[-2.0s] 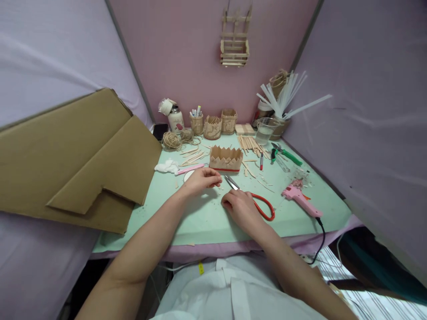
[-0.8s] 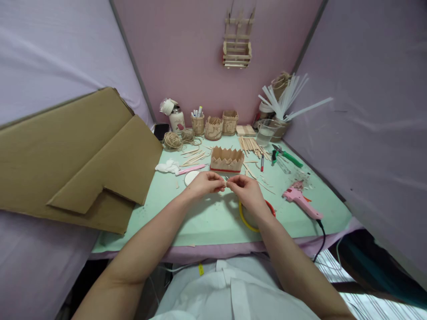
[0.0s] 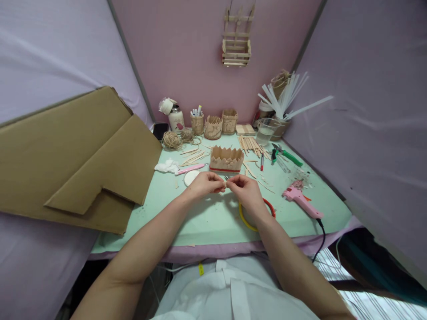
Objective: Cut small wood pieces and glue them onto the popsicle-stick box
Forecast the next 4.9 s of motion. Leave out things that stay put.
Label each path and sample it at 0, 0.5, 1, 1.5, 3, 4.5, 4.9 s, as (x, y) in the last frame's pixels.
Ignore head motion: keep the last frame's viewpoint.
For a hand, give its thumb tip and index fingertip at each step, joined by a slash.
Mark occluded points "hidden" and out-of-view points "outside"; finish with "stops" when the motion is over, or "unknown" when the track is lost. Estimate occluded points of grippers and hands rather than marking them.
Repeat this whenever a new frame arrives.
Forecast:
left hand: (227, 184)/(225, 187) (228, 182)/(224, 183) (230, 183)/(227, 187) (231, 182)/(229, 184) (235, 181)/(233, 184) (224, 173)/(222, 182) (230, 181)/(227, 179)
right hand: (228, 183)/(227, 183) (230, 182)/(229, 183) (231, 182)/(230, 187) (230, 180)/(232, 186) (233, 181)/(233, 185) (238, 180)/(238, 185) (238, 182)/(236, 187)

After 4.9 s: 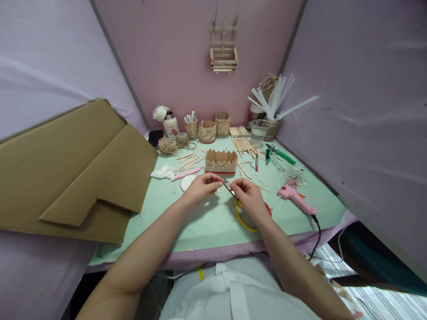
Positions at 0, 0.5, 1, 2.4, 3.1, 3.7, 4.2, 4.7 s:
pink hot glue gun: (293, 195) (293, 195) (293, 195) (287, 186) (277, 202) (277, 201) (277, 202) (280, 190)
small wood piece: (223, 183) (227, 190) (223, 190) (223, 181) (233, 191) (235, 192) (235, 192) (224, 180)
left hand: (224, 184)/(222, 182) (225, 191)/(226, 193) (225, 189)/(224, 192) (220, 184)/(223, 182) (226, 197)/(233, 195) (228, 199)/(234, 198) (227, 199)/(235, 197) (222, 183)/(223, 182)
right hand: (232, 184)/(231, 189) (231, 192)/(229, 195) (238, 188)/(236, 188) (293, 191)/(274, 196) (283, 204)/(279, 223) (283, 203)/(285, 226) (283, 204)/(286, 228) (282, 195)/(284, 203)

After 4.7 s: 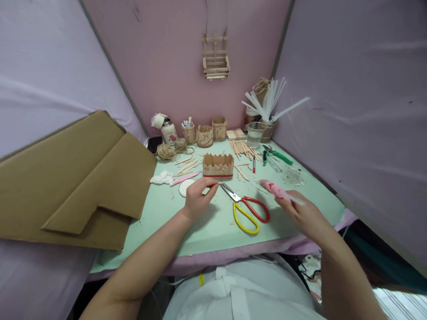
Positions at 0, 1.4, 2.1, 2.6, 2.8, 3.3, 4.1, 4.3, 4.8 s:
pink hot glue gun: (276, 191) (287, 199) stops
popsicle-stick box with zigzag rim and red stripe: (218, 166) (218, 166) (217, 165) (216, 166) (215, 164) (211, 162) stops
small wood piece: (220, 183) (218, 179) (218, 176) (215, 173) (215, 168) (210, 164) (211, 162) (211, 162) hidden
left hand: (218, 187)/(220, 186) (207, 177)/(209, 169) (202, 169)/(207, 168) (206, 167)/(205, 166) (207, 162)/(206, 161) (207, 156)/(205, 154) (207, 158)/(207, 155) (207, 163)/(207, 155) (210, 161)/(207, 156)
right hand: (278, 196)/(281, 204) (222, 181)/(224, 178) (220, 177)/(219, 176) (218, 175)/(217, 174) (218, 170)/(216, 169) (212, 163)/(212, 163) stops

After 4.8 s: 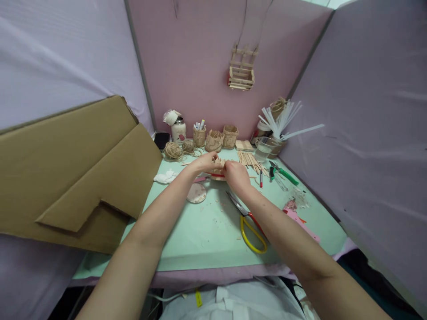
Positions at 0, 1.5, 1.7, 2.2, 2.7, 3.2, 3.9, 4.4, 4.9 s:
popsicle-stick box with zigzag rim and red stripe: (222, 170) (227, 170) (227, 170) (227, 170) (227, 170) (227, 169) (229, 170) (232, 171) (227, 174)
left hand: (222, 168)/(219, 162) (222, 170)/(218, 153) (221, 173)/(218, 156) (222, 175)/(217, 158) (222, 175)/(222, 163) (222, 176)/(223, 165) (224, 177)/(223, 161) (225, 181)/(226, 157) (224, 187)/(227, 161)
right hand: (225, 168)/(225, 168) (230, 171)/(244, 160) (229, 171)/(246, 160) (226, 169)/(248, 160) (225, 170)/(249, 161) (226, 170)/(249, 161) (229, 171)/(251, 162) (234, 175)/(246, 154) (224, 181)/(229, 178)

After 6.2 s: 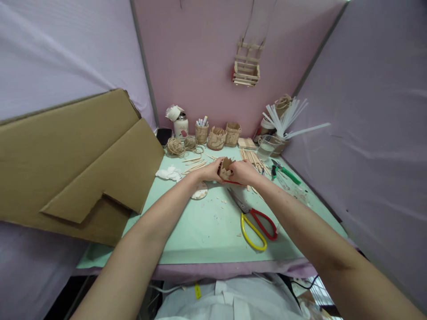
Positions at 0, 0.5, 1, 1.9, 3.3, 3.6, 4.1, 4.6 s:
popsicle-stick box with zigzag rim and red stripe: (228, 172) (229, 171) (236, 172) (240, 173) stops
thin wood sliver: hidden hidden hidden (203, 167) (229, 203) (236, 209) (228, 195) (239, 201)
left hand: (225, 184)/(229, 158) (225, 184)/(229, 160) (226, 185)/(231, 158) (202, 169)/(199, 175) (229, 202)/(226, 200) (238, 210)/(235, 207) (224, 197)/(227, 198) (241, 200)/(239, 202)
right hand: (225, 178)/(232, 176) (226, 177)/(230, 175) (254, 178)/(254, 171) (262, 220)/(258, 215) (250, 220)/(246, 217) (239, 211)/(237, 215) (241, 210)/(242, 216) (244, 209)/(242, 213)

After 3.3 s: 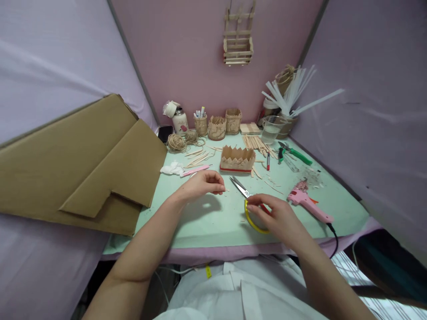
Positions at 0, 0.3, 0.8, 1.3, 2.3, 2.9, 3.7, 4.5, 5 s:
thin wood sliver: (227, 190) (235, 196) (226, 183) (237, 187) (239, 192) (242, 203) (240, 192) (235, 187) (226, 178)
left hand: (226, 189)/(224, 188) (237, 196)/(234, 194) (223, 185)/(225, 186) (237, 187)/(237, 188) (242, 191)/(240, 196) (247, 197)/(242, 203) (242, 188)/(241, 191) (238, 186)/(237, 189) (226, 173)/(224, 175)
right hand: (250, 205)/(246, 203) (238, 198)/(237, 201) (241, 197)/(242, 202) (243, 195)/(242, 199) (244, 194)/(240, 195) (256, 194)/(254, 198) (243, 194)/(242, 199) (257, 195)/(256, 195) unknown

